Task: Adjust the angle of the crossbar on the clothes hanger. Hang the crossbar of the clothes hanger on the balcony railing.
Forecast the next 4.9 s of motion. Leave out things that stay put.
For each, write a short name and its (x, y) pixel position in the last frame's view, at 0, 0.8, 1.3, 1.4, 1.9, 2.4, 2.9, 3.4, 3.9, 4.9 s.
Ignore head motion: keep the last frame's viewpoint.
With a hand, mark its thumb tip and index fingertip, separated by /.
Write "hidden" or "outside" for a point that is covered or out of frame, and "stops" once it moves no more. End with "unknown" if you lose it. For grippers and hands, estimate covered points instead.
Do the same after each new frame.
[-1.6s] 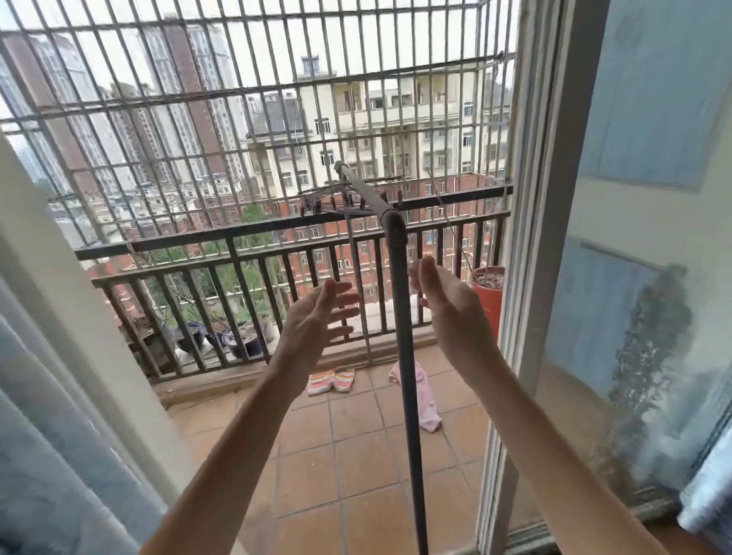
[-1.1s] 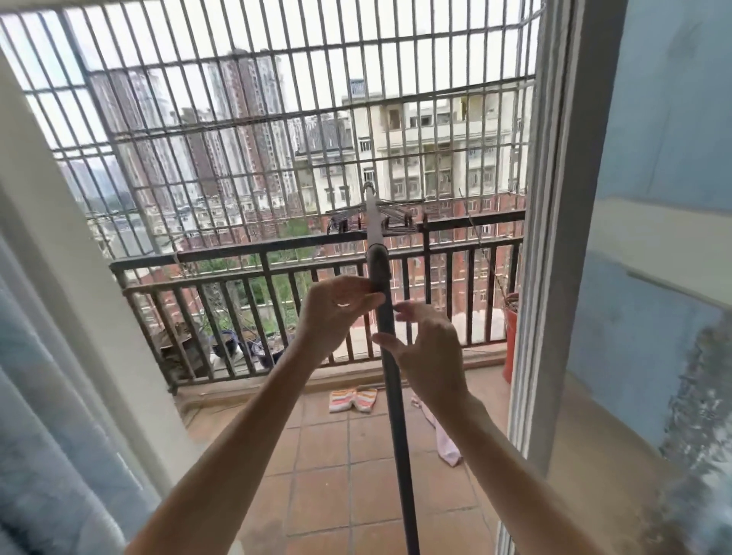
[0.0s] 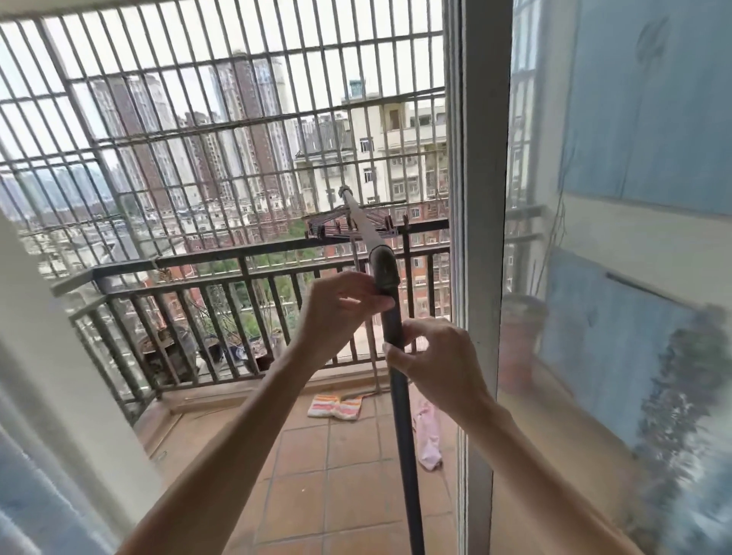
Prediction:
grey metal clothes rack with hangers: (381, 257) (425, 255) (413, 249) (412, 243) (409, 248) (405, 245) (413, 251) (407, 258) (406, 259) (411, 254)
left hand: (388, 304)/(384, 288) (437, 302)/(413, 230) (391, 265)/(395, 207) (382, 242)/(388, 208) (399, 245)/(409, 235) (400, 244)/(404, 235) (407, 248)/(407, 244) (402, 256)/(398, 249) (398, 255)/(398, 249) (405, 248)/(401, 247)
right hand: (383, 344)/(390, 344) (426, 347)/(428, 342) (415, 342)/(422, 322) (414, 312)/(434, 284) (386, 255)/(420, 228) (395, 256)/(414, 257) (403, 263)/(421, 268) (399, 274)/(412, 261) (397, 279)/(414, 258) (412, 274)/(418, 261)

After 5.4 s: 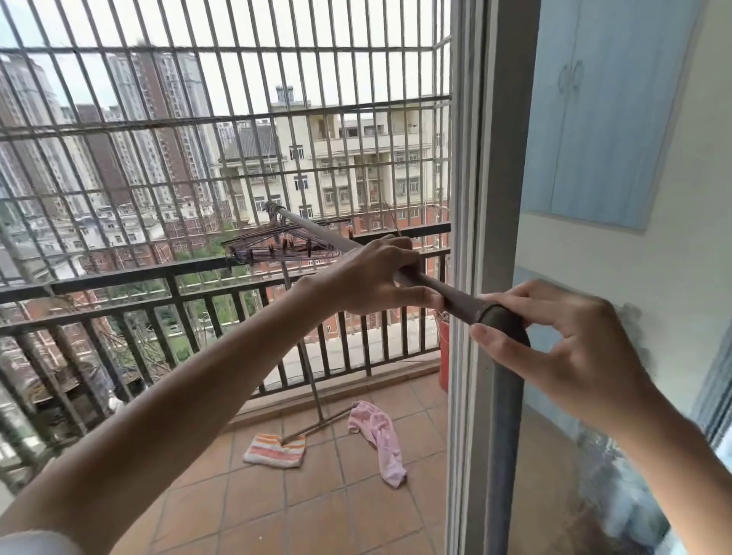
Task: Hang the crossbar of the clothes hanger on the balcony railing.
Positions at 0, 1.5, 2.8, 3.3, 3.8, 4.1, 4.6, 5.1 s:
grey metal clothes rack with hangers: (455, 301) (415, 277) (420, 276) (416, 273) (429, 268) (452, 263) (459, 263) (458, 262)
left hand: (441, 295)/(414, 285) (369, 263)/(377, 253) (387, 264)/(381, 254) (391, 263)/(378, 254) (403, 260)/(392, 252) (425, 255)/(409, 250) stops
right hand: (476, 333)/(470, 309) (478, 323)/(474, 300) (548, 321)/(557, 295) (544, 317)/(561, 293) (560, 299)/(576, 278) (600, 291)/(608, 264) (603, 287)/(621, 261) (601, 290)/(611, 265)

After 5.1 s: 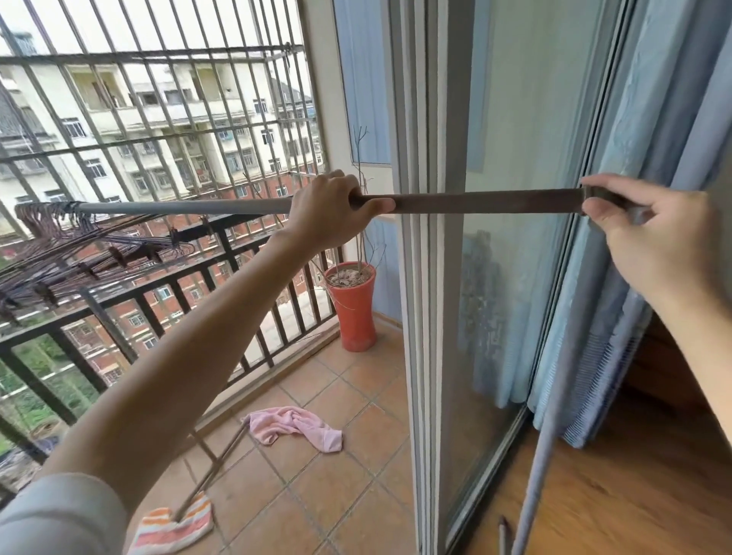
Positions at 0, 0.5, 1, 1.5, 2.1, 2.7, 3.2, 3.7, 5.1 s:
grey metal clothes rack with hangers: (429, 203) (405, 200) (409, 198) (424, 199) (444, 207) (443, 214) (438, 211) (439, 206) (416, 205)
left hand: (391, 199)/(352, 207) (343, 209)/(317, 201) (351, 206)/(318, 213) (370, 212)/(325, 221) (390, 219)/(336, 227) (382, 229)/(335, 234) (379, 223)/(330, 233) (387, 212)/(344, 215) (315, 219)/(285, 212)
right hand: (591, 195)/(589, 171) (586, 189)/(598, 149) (594, 187)/(589, 164) (633, 182)/(624, 160) (652, 184)/(638, 172) (686, 188)/(660, 171) (691, 177)/(657, 164) (652, 180)/(647, 156) (631, 181)/(620, 172)

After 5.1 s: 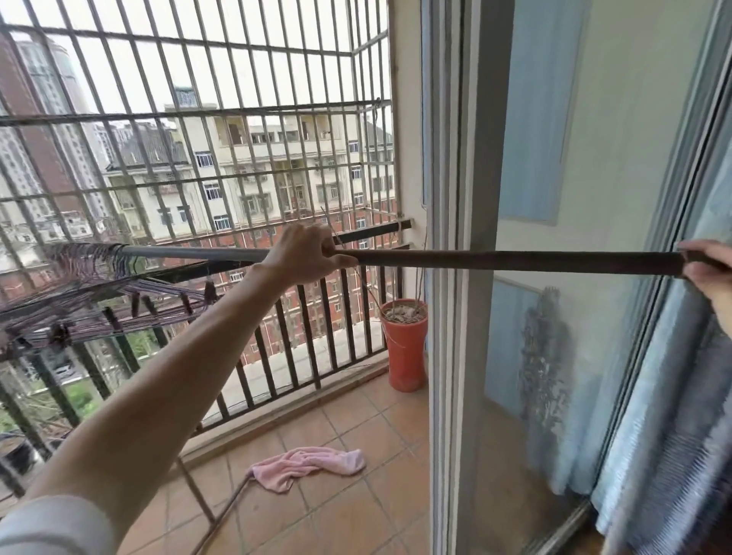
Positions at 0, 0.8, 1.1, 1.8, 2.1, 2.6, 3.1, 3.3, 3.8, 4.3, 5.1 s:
grey metal clothes rack with hangers: (446, 260) (513, 261) (529, 262) (616, 314) (616, 325) (601, 401) (521, 433) (475, 479) (379, 474) (278, 438) (220, 356)
left hand: (351, 262)/(327, 253) (488, 422)/(463, 411) (517, 410)/(500, 405) (686, 481)/(652, 469) (682, 467)/(645, 455) (688, 553)/(656, 546) outside outside outside outside (309, 523)/(306, 512)
right hand: (685, 263)/(676, 251) (717, 258)/(702, 236) (713, 299)/(689, 267) (703, 421)/(667, 399) (670, 421)/(678, 398) (679, 518)/(670, 497) outside/(595, 548) outside outside outside/(342, 550) (282, 462)/(270, 451)

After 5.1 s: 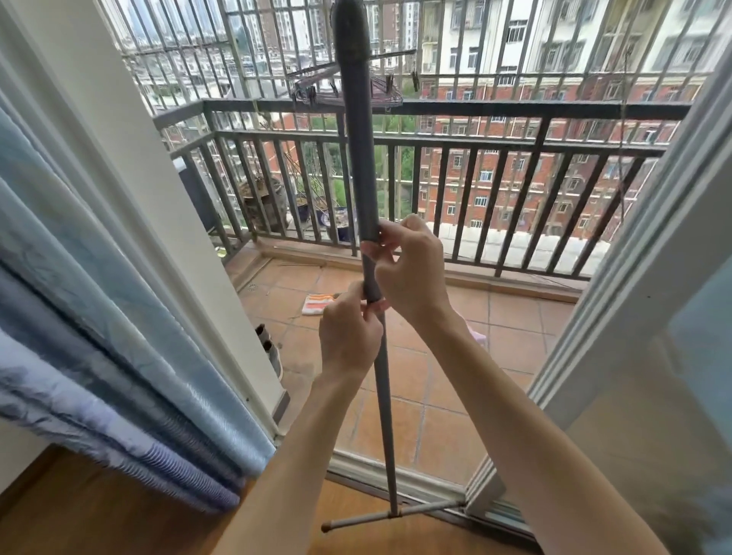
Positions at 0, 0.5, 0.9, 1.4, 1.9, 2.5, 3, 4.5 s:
grey metal clothes rack with hangers: (360, 132) (344, 105) (328, 149) (347, 215) (347, 213) (350, 215) (352, 222) (292, 170)
left hand: (375, 301)/(376, 294) (370, 289)/(371, 281) (355, 337)/(357, 330) (357, 404)/(358, 387) (365, 409)/(361, 390) (366, 403)/(363, 384) (364, 409)/(360, 385) (321, 326)/(321, 315)
right hand: (368, 239)/(365, 228) (356, 227)/(354, 212) (340, 284)/(337, 268) (343, 356)/(337, 332) (286, 163)/(326, 221) (263, 150)/(346, 220) (271, 159)/(336, 239) (220, 110)/(250, 170)

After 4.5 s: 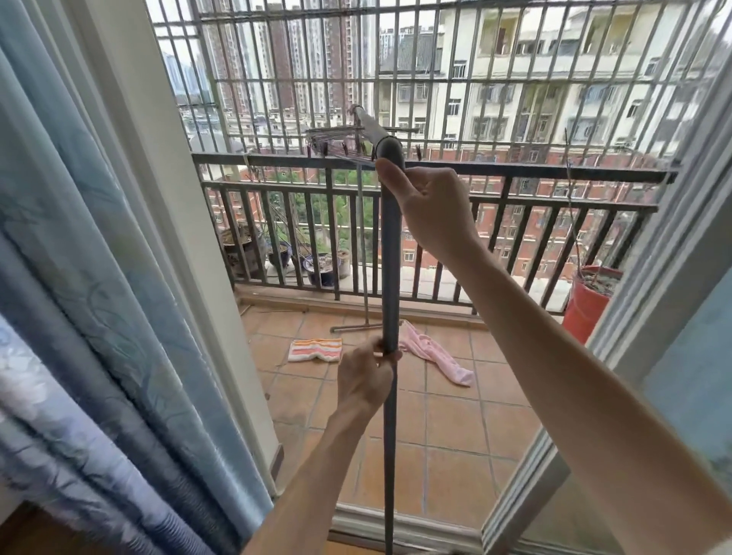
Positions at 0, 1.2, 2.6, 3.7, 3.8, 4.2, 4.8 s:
grey metal clothes rack with hangers: (391, 212) (339, 161) (305, 142) (342, 161) (345, 163) (343, 169) (348, 179)
left hand: (399, 351)/(395, 342) (354, 300)/(352, 291) (320, 131)/(331, 108) (335, 152)/(340, 136) (336, 153)/(341, 137) (330, 152)/(344, 137) (333, 157)/(347, 136)
right hand: (379, 163)/(402, 209) (321, 103)/(340, 150) (298, 162)/(315, 182) (299, 168)/(322, 186) (302, 170)/(323, 189) (308, 180)/(325, 200) (315, 200)/(334, 213)

